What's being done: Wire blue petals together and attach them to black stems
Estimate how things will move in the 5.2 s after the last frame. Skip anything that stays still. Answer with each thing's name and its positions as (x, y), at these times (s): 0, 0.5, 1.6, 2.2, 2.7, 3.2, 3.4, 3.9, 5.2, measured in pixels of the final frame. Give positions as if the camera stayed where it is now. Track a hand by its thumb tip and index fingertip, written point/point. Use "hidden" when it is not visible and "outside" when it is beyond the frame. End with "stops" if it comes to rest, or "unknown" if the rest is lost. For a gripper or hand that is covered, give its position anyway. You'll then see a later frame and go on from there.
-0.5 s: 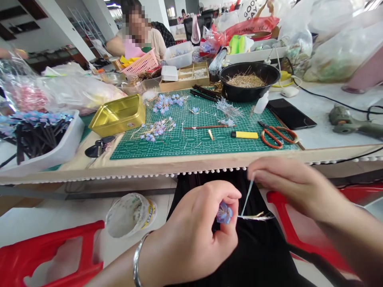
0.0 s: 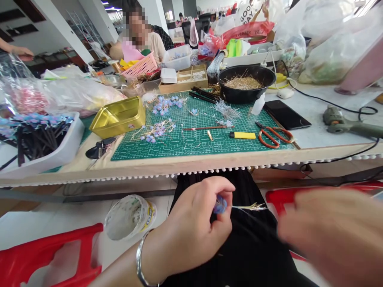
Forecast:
blue flower sprig on wire: (223, 206) (208, 178) (236, 199) (225, 202) (214, 192) (208, 179) (213, 180) (225, 189) (224, 206)
pale blue wrapping thread: (257, 221) hidden (272, 176) (256, 211) (241, 203) (230, 197) (287, 182) (296, 186) (287, 187)
left hand: (218, 211)/(235, 198) (211, 179)/(221, 179) (239, 188)/(241, 192) (230, 203)/(236, 203) (223, 192)/(225, 194) (218, 177)/(226, 170) (225, 175)/(237, 175) (243, 191)/(229, 172) (231, 199)/(223, 189)

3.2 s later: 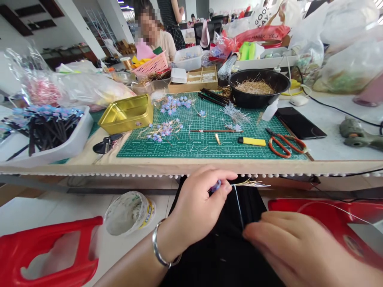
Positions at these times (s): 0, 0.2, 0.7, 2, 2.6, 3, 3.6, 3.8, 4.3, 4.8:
blue flower sprig on wire: (217, 186) (224, 188) (235, 199) (234, 217) (238, 220) (241, 208) (266, 184) (235, 151) (240, 84) (268, 64)
red-handled scissors: (285, 143) (285, 143) (285, 143) (285, 143) (285, 143) (285, 143) (285, 143) (286, 142) (296, 150) (284, 119)
pale blue wrapping thread: (239, 207) (306, 198) (321, 205) (307, 204) (303, 205) (321, 197) (372, 183) (355, 167) (315, 129) (283, 119)
left hand: (228, 184)/(237, 178) (237, 183)/(250, 185) (259, 204)/(241, 180) (243, 211)/(233, 198) (245, 214)/(239, 200) (248, 201)/(239, 187) (279, 194)/(265, 197) (250, 160)/(240, 165) (254, 95)/(247, 101) (274, 76)/(270, 80)
right hand: (258, 242)/(255, 251) (235, 202)/(227, 189) (257, 201)/(257, 204) (241, 228)/(243, 230) (240, 233)/(229, 229) (249, 213)/(248, 222) (272, 189)/(265, 196) (285, 155)/(280, 155) (293, 146)/(286, 136) (266, 104)/(283, 106)

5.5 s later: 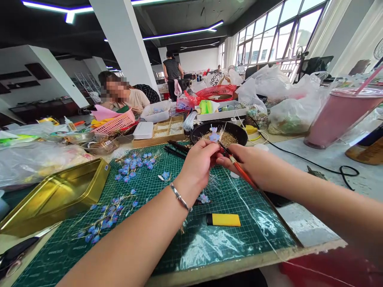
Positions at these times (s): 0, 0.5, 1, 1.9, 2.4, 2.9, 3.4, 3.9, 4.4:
blue flower sprig on wire: (214, 137) (213, 129) (214, 131) hidden hidden hidden hidden hidden hidden
red-handled scissors: (238, 166) (234, 151) (236, 147) (265, 223) stops
left hand: (221, 147)/(218, 148) (219, 129)/(220, 133) (217, 132)/(218, 134) unknown
right hand: (218, 160)/(229, 162) (219, 149)/(222, 145) (222, 146)/(226, 145) unknown

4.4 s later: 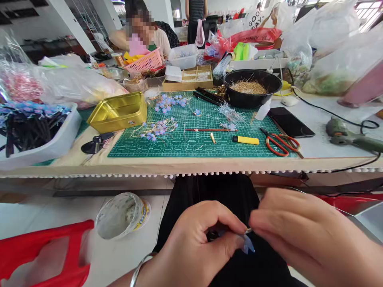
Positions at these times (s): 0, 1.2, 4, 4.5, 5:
blue flower sprig on wire: (247, 242) (254, 261) (255, 206) (251, 198) (219, 161)
pale blue wrapping thread: (302, 191) (323, 196) (316, 200) (321, 199) (222, 188)
left hand: (244, 237)/(244, 237) (236, 241)/(235, 249) (229, 208)/(236, 220) (227, 202)/(232, 213) (206, 171)/(210, 174)
right hand: (258, 223)/(258, 235) (239, 238)/(240, 248) (233, 208)/(237, 227) (233, 212)/(236, 232) (243, 213)/(238, 227)

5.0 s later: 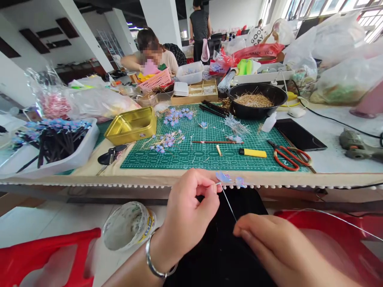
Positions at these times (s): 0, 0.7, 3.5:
blue flower sprig on wire: (224, 179) (223, 197) (220, 163)
pale blue wrapping thread: (229, 205) (251, 183) (333, 223)
left hand: (213, 188)/(217, 191) (223, 204)/(220, 207) (222, 171)/(219, 177)
right hand: (251, 234)/(246, 248) (224, 195)/(226, 205) outside

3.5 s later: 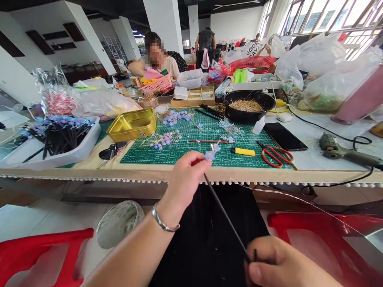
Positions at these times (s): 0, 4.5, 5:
blue flower sprig on wire: (210, 155) (240, 196) (229, 190)
black branch-shaped stem: (229, 219) (223, 193) (215, 196)
pale blue wrapping thread: (293, 198) (265, 208) (281, 192)
left hand: (211, 161)/(209, 166) (236, 199)/(234, 207) (227, 194)/(226, 201)

